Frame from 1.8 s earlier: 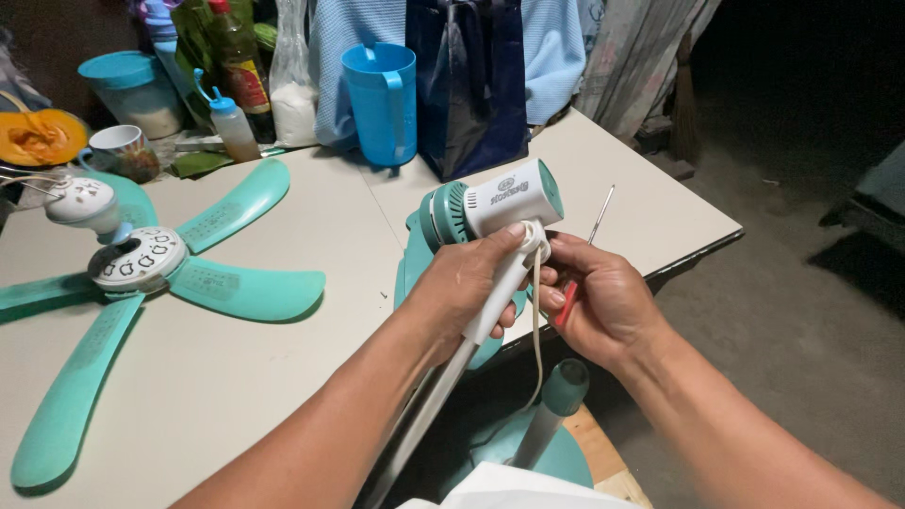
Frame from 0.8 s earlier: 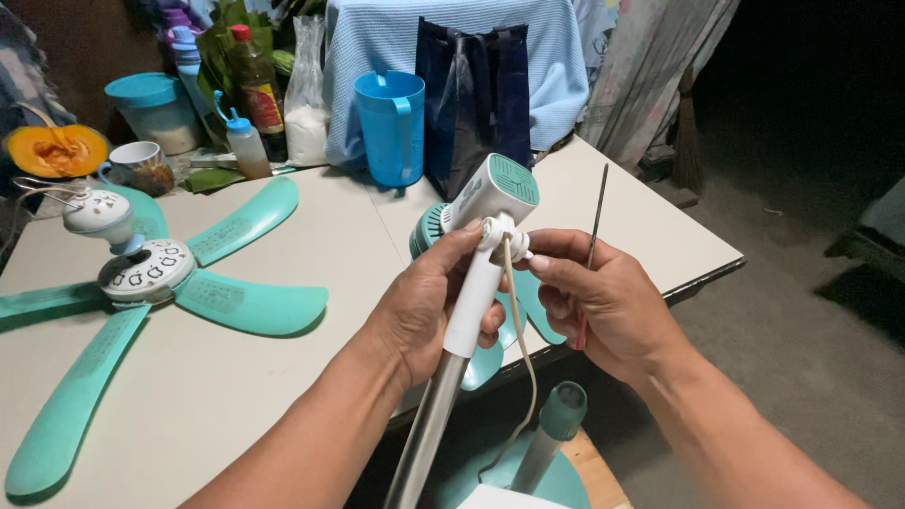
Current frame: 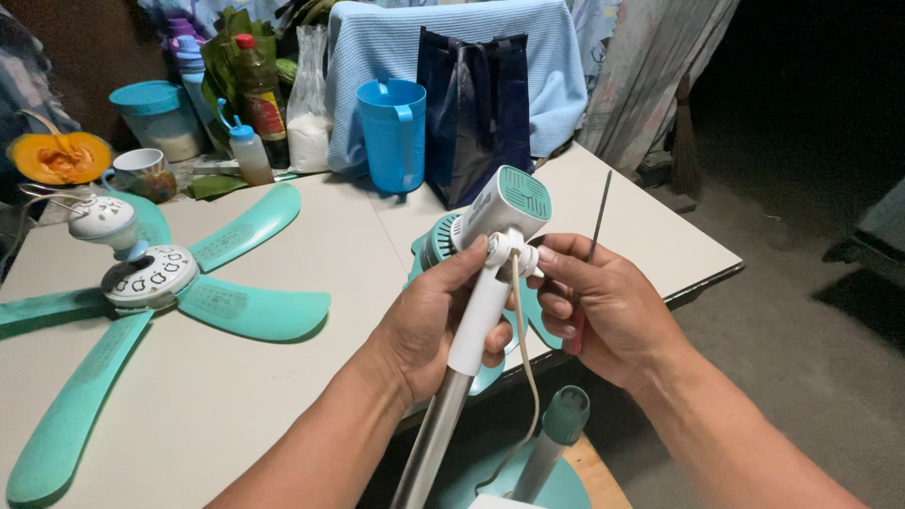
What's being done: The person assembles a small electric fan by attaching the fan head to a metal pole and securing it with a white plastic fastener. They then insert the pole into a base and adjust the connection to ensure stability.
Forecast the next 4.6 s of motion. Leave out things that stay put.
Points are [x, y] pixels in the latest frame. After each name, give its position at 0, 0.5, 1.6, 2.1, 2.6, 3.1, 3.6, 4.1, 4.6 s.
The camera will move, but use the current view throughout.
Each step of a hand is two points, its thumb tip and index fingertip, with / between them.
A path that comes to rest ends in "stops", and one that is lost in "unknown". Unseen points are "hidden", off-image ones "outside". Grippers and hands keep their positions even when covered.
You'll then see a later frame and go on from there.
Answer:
white and teal fan head with metal pole: [493, 274] [497, 272] [517, 286] [521, 282] [509, 262] [507, 258] [518, 267] [527, 266] [508, 253]
red-handled screwdriver: [587, 269] [593, 273] [586, 272] [590, 269] [597, 265] [602, 261] [592, 243] [589, 241] [598, 259]
white plastic fastener knob: [532, 262] [533, 259] hidden hidden hidden [544, 241] hidden hidden hidden
left hand: [480, 234]/[517, 278] [483, 228]/[515, 274] [532, 249]/[526, 299] [528, 238]/[531, 285] [503, 216]/[518, 277] [499, 213]/[518, 271] [514, 226]/[533, 262] [529, 224]/[545, 263] [503, 209]/[525, 251]
right hand: [546, 251]/[535, 252] [548, 271]/[530, 251] [548, 237]/[539, 257] [546, 240]/[538, 264] [555, 261]/[522, 243] [559, 252]/[524, 240] [538, 237]/[528, 249] [552, 223]/[524, 247] [570, 241]/[517, 223]

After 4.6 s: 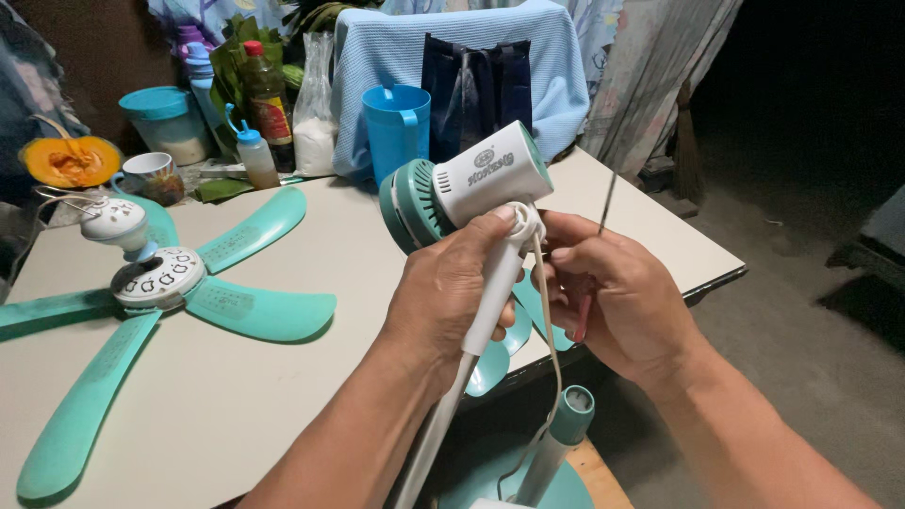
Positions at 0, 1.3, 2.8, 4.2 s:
white and teal fan head with metal pole: [508, 254] [524, 274] stops
red-handled screwdriver: [595, 260] [629, 266] stops
left hand: [502, 212]/[524, 252] [515, 230]/[541, 268] [512, 224]/[543, 270] [517, 229]/[537, 279]
right hand: [567, 242]/[516, 225] [582, 249]/[562, 253] [584, 259]/[557, 248] [580, 251]/[560, 255]

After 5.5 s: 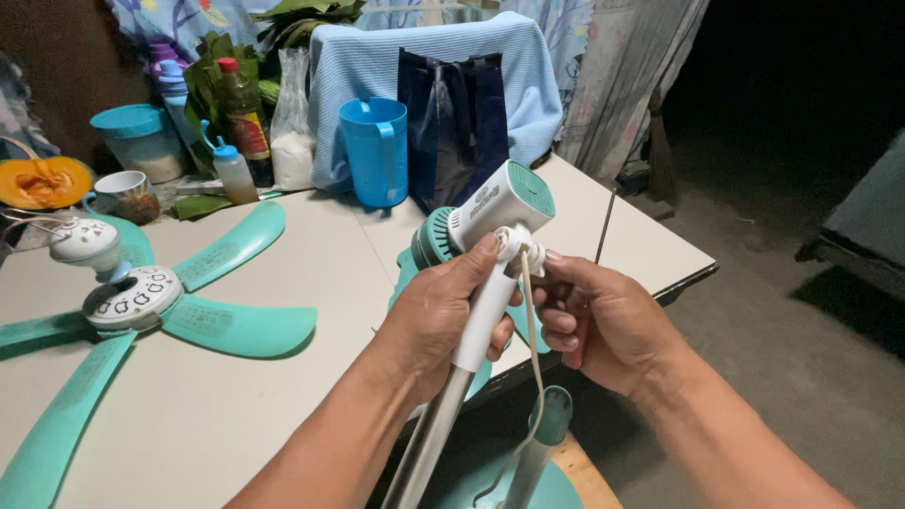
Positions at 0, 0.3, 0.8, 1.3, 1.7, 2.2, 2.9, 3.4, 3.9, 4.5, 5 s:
white and teal fan head with metal pole: [502, 281] [493, 278] [502, 279] [500, 278] [501, 280] [501, 278] [498, 273] [502, 275] [545, 324] [551, 300] [566, 285]
red-handled screwdriver: [594, 271] [599, 274] [592, 273] [590, 269] [595, 271] [593, 272] [597, 273] [587, 272] [607, 268] [649, 255] [674, 254]
left hand: [485, 231]/[517, 284] [472, 233]/[508, 277] [488, 231]/[518, 289] [484, 227]/[517, 287] [484, 231]/[520, 286] [486, 229]/[519, 290] [478, 220]/[517, 276] [489, 234]/[518, 282] [556, 343]/[541, 365] [562, 321]/[540, 294] [485, 283]/[509, 335]
right hand: [551, 252]/[541, 287] [542, 268]/[532, 257] [550, 245]/[552, 283] [551, 247]/[544, 284] [556, 256]/[540, 281] [554, 255]/[537, 283] [555, 254]/[531, 261] [560, 244]/[524, 276] [571, 245]/[561, 295] [628, 226]/[588, 241] [630, 217]/[615, 239]

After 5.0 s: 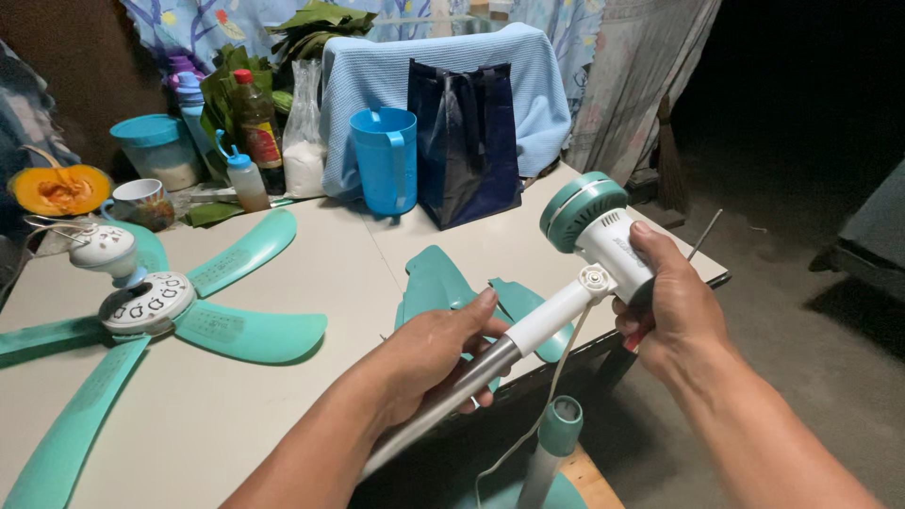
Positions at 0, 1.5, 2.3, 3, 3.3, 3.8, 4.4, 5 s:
white and teal fan head with metal pole: [573, 297] [554, 281] [553, 290] [564, 315] [569, 310] [562, 312] [521, 291] [514, 299]
red-handled screwdriver: [682, 266] [688, 237] [692, 233] [669, 221] [682, 227] [672, 226] [612, 256] [612, 262]
left hand: [491, 294]/[515, 347] [495, 322]/[521, 276] [497, 331]/[498, 289] [585, 339]/[563, 309] [576, 336]/[559, 302] [558, 277]/[537, 278] [502, 246]/[539, 290] [512, 241]/[538, 286]
right hand: [637, 229]/[621, 250] [695, 202]/[613, 225] [682, 201]/[615, 230] [640, 194]/[595, 240] [646, 193]/[605, 224] [626, 188]/[596, 240] [563, 229]/[567, 285] [561, 255]/[562, 298]

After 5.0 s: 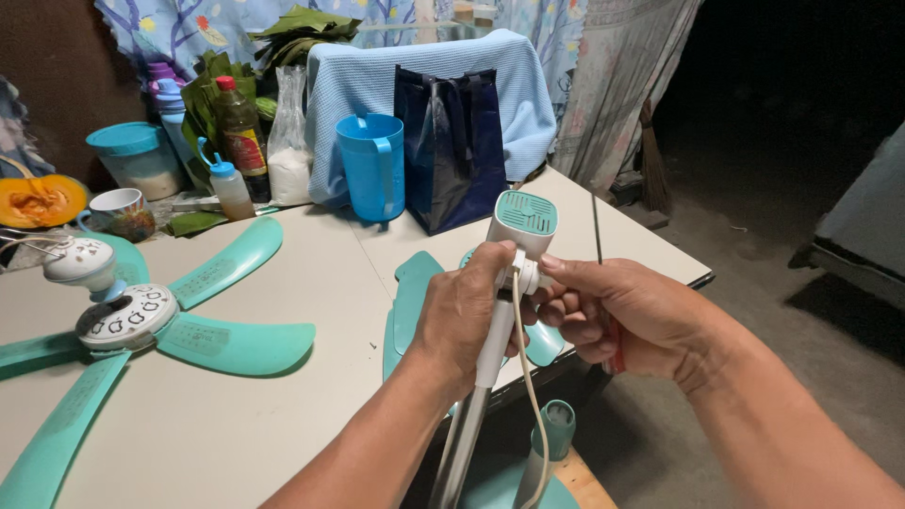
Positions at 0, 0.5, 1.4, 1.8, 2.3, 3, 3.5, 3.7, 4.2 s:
white and teal fan head with metal pole: [505, 301] [491, 299] [493, 291] [494, 293] [494, 289] [498, 291] [487, 297] [511, 311] [512, 319]
red-handled screwdriver: [601, 263] [605, 268] [595, 278] [592, 268] [604, 271] [599, 275] [588, 279] [589, 275] [601, 271]
white plastic fastener knob: [536, 277] [525, 268] [526, 261] [533, 269] [536, 260] [539, 264] [527, 273] hidden hidden
left hand: [503, 244]/[529, 289] [497, 232]/[515, 284] [477, 242]/[510, 278] [477, 245]/[511, 285] [475, 237]/[514, 281] [483, 242]/[520, 283] [479, 250]/[515, 286] [514, 278]/[532, 316] [510, 275]/[529, 310]
right hand: [550, 257]/[553, 299] [555, 256]/[545, 280] [537, 250]/[527, 271] [537, 275]/[542, 265] [550, 268]/[546, 258] [555, 239]/[538, 269] [550, 254]/[529, 262] [566, 205]/[531, 274] [560, 231]/[542, 275]

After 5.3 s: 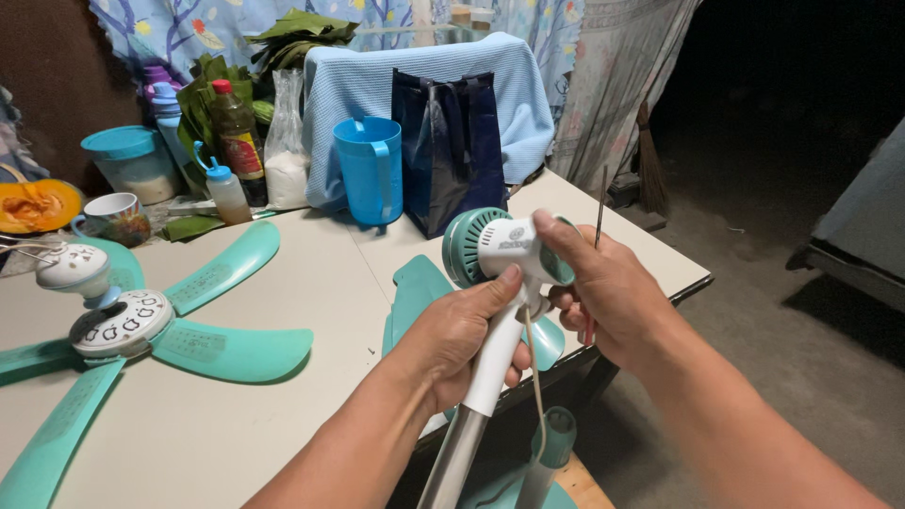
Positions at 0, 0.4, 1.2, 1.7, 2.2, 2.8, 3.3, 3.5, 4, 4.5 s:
white and teal fan head with metal pole: [511, 320] [502, 305] [466, 318] stops
red-handled screwdriver: [595, 254] [588, 310] [541, 301] [555, 301] [554, 301] [560, 303] [559, 305] [562, 300] [564, 302] [570, 302]
white plastic fastener knob: [543, 305] [535, 291] [497, 303] [496, 291] [498, 291] [501, 287] [501, 290] [505, 292] stops
left hand: [511, 262]/[535, 307] [501, 247]/[523, 288] [460, 266]/[486, 308] [455, 256]/[484, 296] [457, 256]/[487, 295] [457, 250]/[486, 293] [458, 252]/[488, 295] stops
right hand: [550, 216]/[539, 258] [563, 271]/[539, 312] [501, 314]/[504, 301] [507, 298]/[500, 294] [504, 286]/[497, 307] [511, 291]/[509, 302] [514, 291]/[507, 299] [515, 302]/[518, 289] [517, 303]/[515, 287] [524, 299]/[526, 294]

